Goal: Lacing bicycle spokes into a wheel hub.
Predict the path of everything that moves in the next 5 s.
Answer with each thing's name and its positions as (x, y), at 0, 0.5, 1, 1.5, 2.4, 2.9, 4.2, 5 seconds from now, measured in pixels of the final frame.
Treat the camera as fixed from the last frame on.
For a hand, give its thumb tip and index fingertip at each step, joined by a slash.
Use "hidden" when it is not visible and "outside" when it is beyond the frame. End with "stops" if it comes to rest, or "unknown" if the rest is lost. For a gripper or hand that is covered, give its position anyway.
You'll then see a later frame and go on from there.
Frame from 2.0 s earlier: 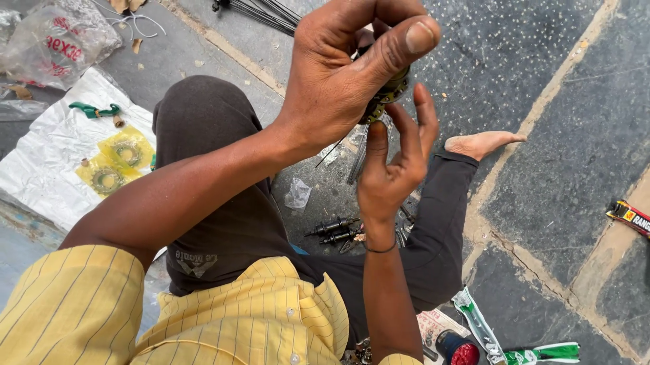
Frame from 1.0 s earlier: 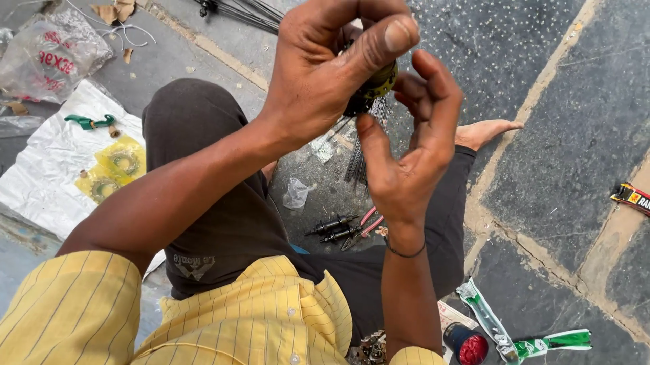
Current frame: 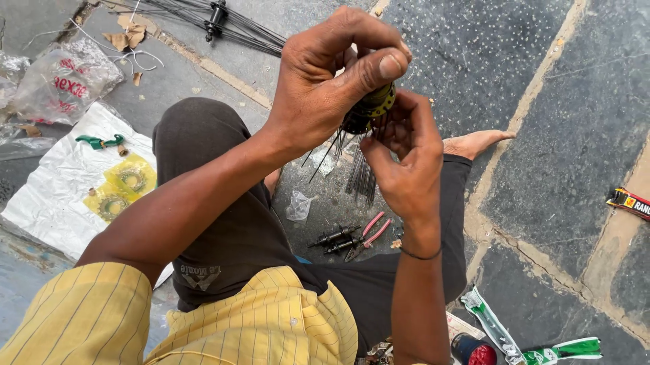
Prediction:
black wheel hub with laced spokes: (368, 106) (370, 114) (370, 112) (369, 112) (355, 92) (355, 104) (369, 156) (342, 106)
left hand: (388, 75)/(392, 66) (400, 93)/(405, 74) (389, 89)/(397, 71) (392, 88)/(400, 73) (399, 90)/(399, 71) (376, 68)/(373, 57) (451, 24)/(442, 64) outside/(308, 17)
right hand: (365, 129)/(384, 95) (358, 151)/(376, 146) (354, 154)/(368, 156) (378, 132)/(407, 107) (359, 124)/(397, 87) (378, 170)/(389, 148) (554, 153)/(598, 89) (349, 155)/(354, 162)

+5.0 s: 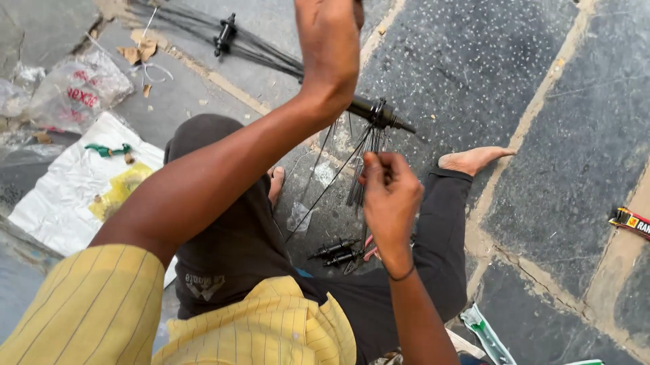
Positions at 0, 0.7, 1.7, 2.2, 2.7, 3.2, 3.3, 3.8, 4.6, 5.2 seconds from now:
black wheel hub with laced spokes: (364, 107) (366, 151) (374, 135) (379, 54) (389, 53) (364, 71) (360, 85) (382, 134) (420, 149) (411, 162)
small bunch of black spokes: hidden hidden hidden hidden hidden (406, 182) (444, 160) (503, 188) (455, 218) (461, 227)
left hand: outside/(337, 27) (456, 52)/(468, 77) (459, 57)/(427, 77) (387, 8)/(377, 42) (380, 16)/(366, 52) (369, 5)/(367, 44) (370, 10)/(368, 46) (405, 32)/(405, 67) (432, 38)/(422, 86) (414, 40)/(412, 86)
right hand: (368, 153)/(371, 161) (530, 70)/(549, 27) (502, 95)/(524, 80) (354, 177)/(352, 163) (391, 178)/(398, 174) (416, 162)/(414, 161) (440, 156)/(436, 156) (519, 200)/(515, 189) (468, 241)/(468, 229) (466, 250)/(467, 238)

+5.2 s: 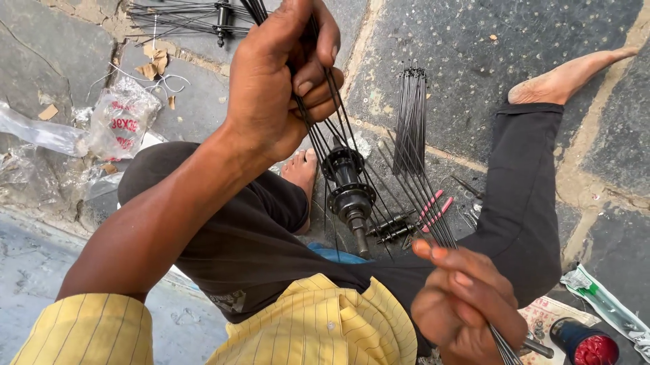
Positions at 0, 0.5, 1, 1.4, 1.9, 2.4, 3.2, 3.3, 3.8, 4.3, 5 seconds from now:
black wheel hub with laced spokes: (347, 180) (349, 181) (339, 174) (319, 183) (321, 190) (349, 178) (350, 118) (357, 114) hidden hidden (254, 89)
small bunch of black spokes: (453, 253) (441, 231) (470, 273) (411, 260) (498, 274) (453, 272) (534, 307) (538, 303) (502, 276) (475, 236) hidden
left hand: outside/(318, 64) outside/(311, 55) outside/(312, 61) outside/(304, 58) outside/(291, 56) outside/(297, 40) outside/(224, 6) outside/(227, 0) unknown
right hand: (460, 293)/(465, 270) (422, 221)/(421, 198) (526, 337)/(499, 313) (416, 297)/(423, 269) (442, 276)/(482, 254) (499, 321)/(485, 293) (557, 322)/(553, 285) (607, 359)/(584, 297) (552, 313)/(543, 259) (445, 207)/(470, 174) (426, 93)/(428, 93)

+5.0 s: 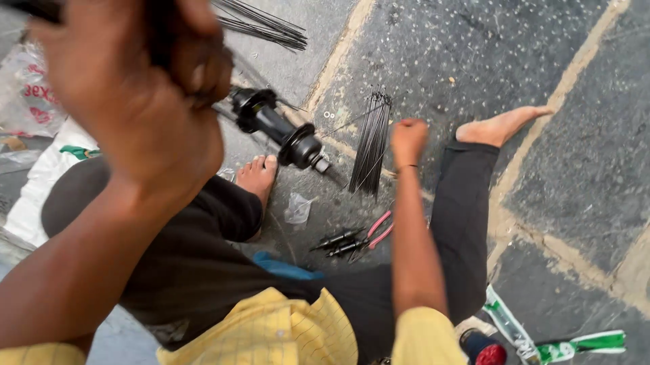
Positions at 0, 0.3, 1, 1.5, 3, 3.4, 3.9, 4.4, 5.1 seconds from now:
black wheel hub with laced spokes: (276, 127) (268, 117) (274, 124) (286, 90) (359, 152) (364, 137) (353, 134) stops
small bunch of black spokes: hidden hidden hidden (383, 152) hidden (405, 265) (383, 253) (359, 233) (405, 270)
left hand: outside/(193, 50) (167, 59)/(177, 97) (217, 105)/(203, 100) (216, 19)/(242, 63) (244, 62)/(282, 81) (229, 54)/(267, 71) (225, 55)/(262, 69) (227, 57)/(260, 72) (218, 59)/(254, 72)
right hand: (402, 124)/(403, 124) (380, 121)/(385, 126) (396, 136)/(394, 145) (384, 143)/(392, 138) unknown

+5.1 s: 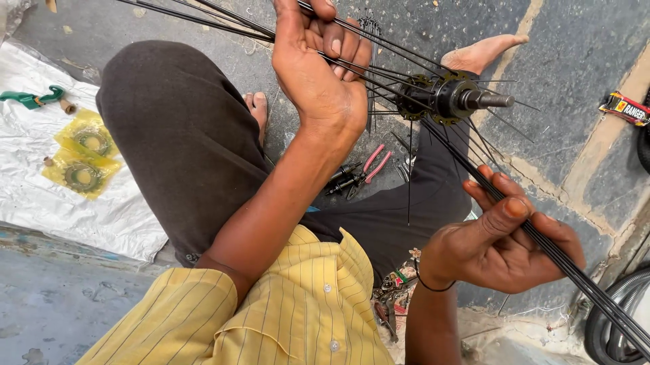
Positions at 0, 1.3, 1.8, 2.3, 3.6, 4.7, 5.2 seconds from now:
black wheel hub with laced spokes: (434, 98) (430, 95) (420, 97) (424, 99) (424, 103) (419, 105) (418, 106)
small bunch of black spokes: (528, 227) (521, 194) (598, 204) (582, 188) (594, 148) (538, 149) (549, 137)
left hand: outside/(320, 20) outside/(323, 16) (267, 0)/(320, 20) (264, 3)/(321, 24) (264, 3)/(318, 26) (278, 3)/(335, 28) (282, 6)/(336, 29)
right hand: (528, 201)/(549, 212) (506, 163)/(518, 147) (570, 192)/(554, 168) (611, 193)/(642, 184) (610, 137)/(632, 131) (447, 101)/(455, 106) (447, 101)/(453, 110)

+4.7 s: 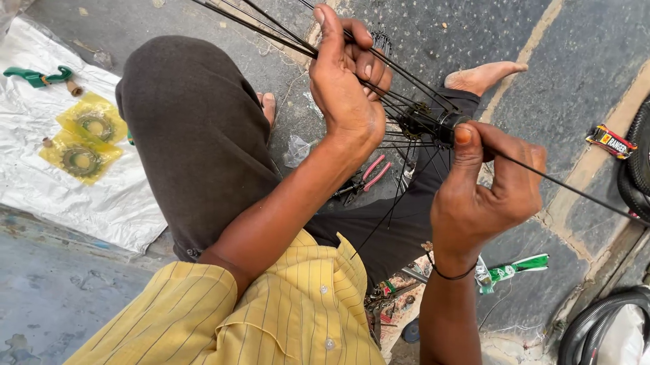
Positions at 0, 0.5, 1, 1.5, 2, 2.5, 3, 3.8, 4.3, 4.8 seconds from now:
black wheel hub with laced spokes: (431, 124) (430, 125) (433, 126) (421, 97) (384, 80) (419, 71) (427, 125) (422, 117) stops
small bunch of black spokes: (538, 173) (547, 163) hidden hidden hidden hidden hidden hidden hidden hidden
small bunch of black spokes: hidden hidden hidden hidden hidden (388, 110) (502, 236) (531, 256) (529, 257) (515, 267)
left hand: (311, 18)/(360, 46) (315, 21)/(361, 47) (317, 24)/(364, 51) outside outside outside outside outside outside outside
right hand: (459, 123)/(466, 129) (458, 123)/(462, 132) (459, 137)/(493, 126) (441, 114)/(442, 113) (373, 113)/(381, 108) (390, 95)/(391, 102) (523, 276)/(520, 254) (526, 260)/(529, 240) (522, 269)/(530, 250) (509, 255)/(523, 242)

